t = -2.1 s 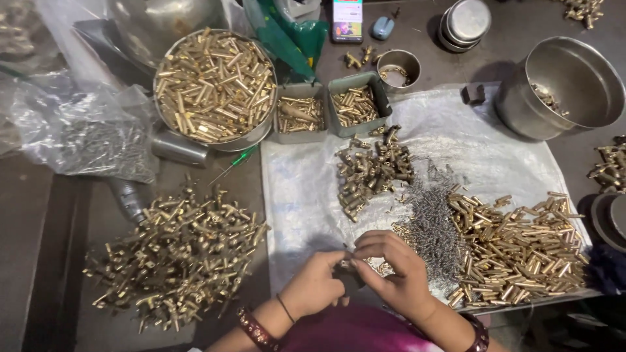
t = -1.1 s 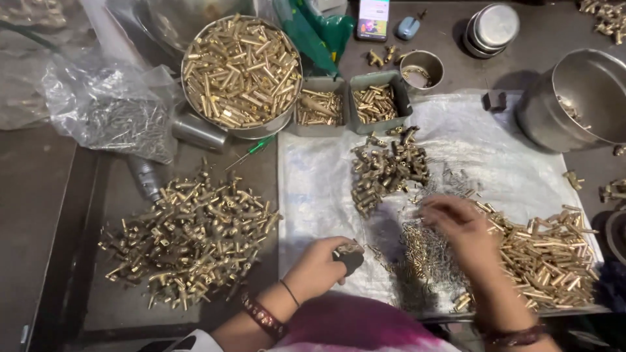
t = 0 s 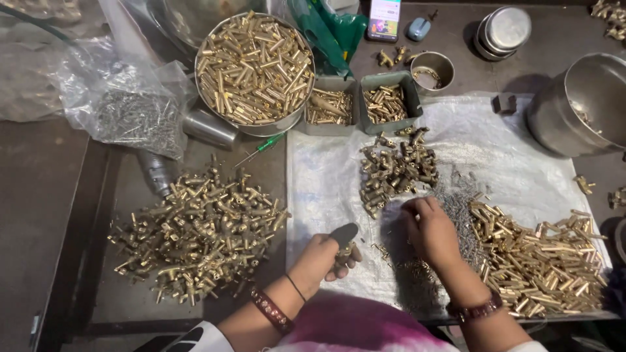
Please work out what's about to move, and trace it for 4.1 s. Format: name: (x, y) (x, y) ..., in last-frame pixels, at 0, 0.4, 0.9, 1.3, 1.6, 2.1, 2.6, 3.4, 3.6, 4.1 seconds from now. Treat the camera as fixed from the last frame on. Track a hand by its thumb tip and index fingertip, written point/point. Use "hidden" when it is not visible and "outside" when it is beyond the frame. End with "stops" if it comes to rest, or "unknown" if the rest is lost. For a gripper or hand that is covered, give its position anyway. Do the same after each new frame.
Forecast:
brass T-shaped fitting: (344, 253) (333, 242) (339, 241) (343, 251) (342, 262) hidden hidden hidden hidden hidden
brass T-shaped fitting: hidden hidden hidden hidden hidden hidden (348, 248) (356, 249) (363, 247) (354, 241)
left hand: (350, 238)/(358, 258) (334, 223)/(341, 246) (335, 232)/(346, 248) (333, 238)/(343, 244) (342, 238)/(351, 246) (333, 230)/(344, 236) (346, 265)/(359, 257) (361, 265)/(374, 253) (361, 268)/(378, 252) (352, 256)/(372, 243)
right hand: (405, 217)/(407, 210) (414, 233)/(409, 220) (391, 237)/(391, 228) (357, 255)/(353, 244) (354, 255)/(359, 248) (374, 224)/(385, 220) (433, 197)/(431, 191) (370, 249)/(374, 242) (410, 225)/(414, 218) (483, 206)/(484, 202)

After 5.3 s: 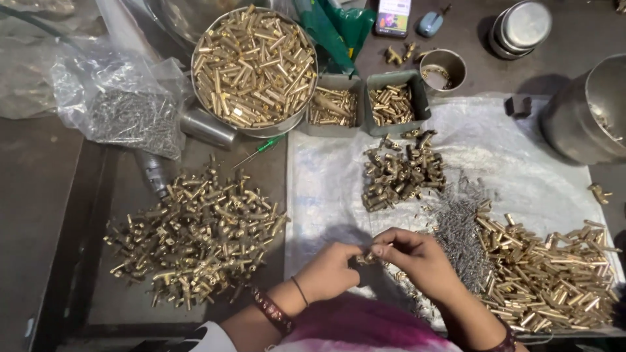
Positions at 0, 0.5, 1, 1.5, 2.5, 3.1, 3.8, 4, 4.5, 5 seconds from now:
brass T-shaped fitting: (365, 259) (346, 262) (345, 266) (347, 257) (333, 251) (347, 272) hidden hidden hidden hidden
brass T-shaped fitting: hidden hidden hidden hidden hidden hidden hidden hidden (365, 238) (353, 229)
left hand: (367, 276)/(374, 268) (354, 240)/(358, 259) (350, 236)/(359, 258) (355, 235)/(362, 252) (331, 223)/(344, 250) (344, 251)/(359, 259) (278, 216)/(280, 195) (350, 231)/(357, 216) (360, 252)/(366, 244) (343, 242)/(348, 229)
right hand: (380, 251)/(374, 249) (401, 246)/(397, 235) (359, 253)/(354, 250) (380, 245)/(378, 233) (394, 257)/(383, 242) (365, 276)/(365, 265) (405, 198)/(409, 186) (394, 201)/(403, 188) (463, 178)/(468, 171) (460, 166)/(458, 159)

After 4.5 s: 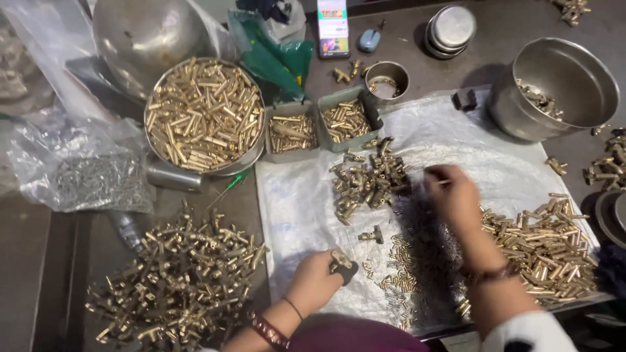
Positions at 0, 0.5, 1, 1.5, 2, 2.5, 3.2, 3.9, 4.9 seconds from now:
brass T-shaped fitting: (341, 260) (328, 253) (333, 258) (346, 282) (343, 269) (354, 285) (320, 269) (329, 283) hidden
brass T-shaped fitting: (372, 236) (372, 236) (372, 236) (372, 236) (372, 236) (372, 236) (372, 236) (372, 236) (343, 260)
short brass rod: hidden hidden hidden hidden (472, 195) (360, 280) hidden hidden hidden
left hand: (338, 276)/(344, 266) (321, 269)/(323, 254) (332, 271)/(337, 257) (351, 299)/(362, 285) (343, 285)/(354, 267) (356, 302)/(367, 290) (318, 253)/(328, 266) (322, 265)/(335, 278) (332, 268)/(341, 265)
right hand: (423, 182)/(427, 175) (422, 169)/(419, 162) (392, 228)/(391, 212) (371, 278)/(368, 269) (468, 202)/(472, 197) (368, 275)/(361, 274) (361, 265)/(359, 255) (336, 289)/(334, 279) (368, 246)/(364, 230)

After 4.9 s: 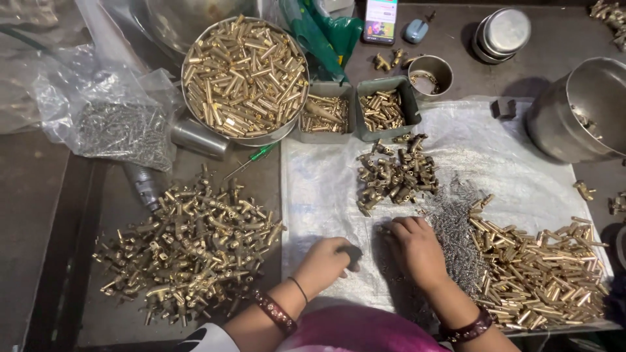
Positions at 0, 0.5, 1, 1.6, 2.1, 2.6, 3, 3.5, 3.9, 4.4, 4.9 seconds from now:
brass T-shaped fitting: (360, 248) (345, 258) (342, 249) (348, 258) (342, 251) (353, 262) (357, 249) (351, 248) (359, 262) (347, 277) (338, 263)
short brass rod: hidden hidden hidden hidden hidden hidden hidden (483, 197) (369, 252) hidden hidden
left hand: (351, 255)/(359, 254) (346, 272)/(355, 260) (342, 260)/(351, 250) (351, 272)/(360, 263) (346, 262)/(354, 251) (359, 277)/(375, 262) (354, 268)/(375, 253) (348, 265)/(362, 250) (356, 279)/(369, 263) (358, 259)/(363, 271) (344, 244)/(353, 256)
right hand: (390, 240)/(388, 223) (446, 226)/(447, 216) (427, 219)/(426, 210) (417, 198)/(417, 189) (420, 213)/(424, 201) (373, 266)/(371, 256) (501, 220)/(506, 214) (474, 210)/(478, 203) (379, 251)/(370, 238) (377, 257)/(373, 234) (393, 245)/(388, 233)

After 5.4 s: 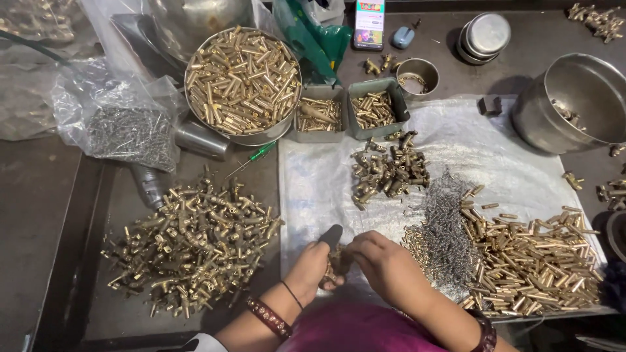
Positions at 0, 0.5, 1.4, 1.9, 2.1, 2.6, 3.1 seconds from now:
brass T-shaped fitting: hidden hidden hidden (362, 217) (356, 230) (340, 265) (354, 243)
left hand: (331, 239)/(344, 255) (339, 244)/(351, 257) (339, 246)/(347, 231) (341, 245)/(350, 245) (333, 238)/(341, 235) (340, 278)/(343, 270) (358, 257)/(364, 246)
right hand: (353, 259)/(348, 252) (350, 263)/(350, 251) (382, 193)/(379, 182) (365, 230)/(365, 216) (348, 255)/(345, 245) (407, 218)/(407, 204) (367, 248)/(366, 240)

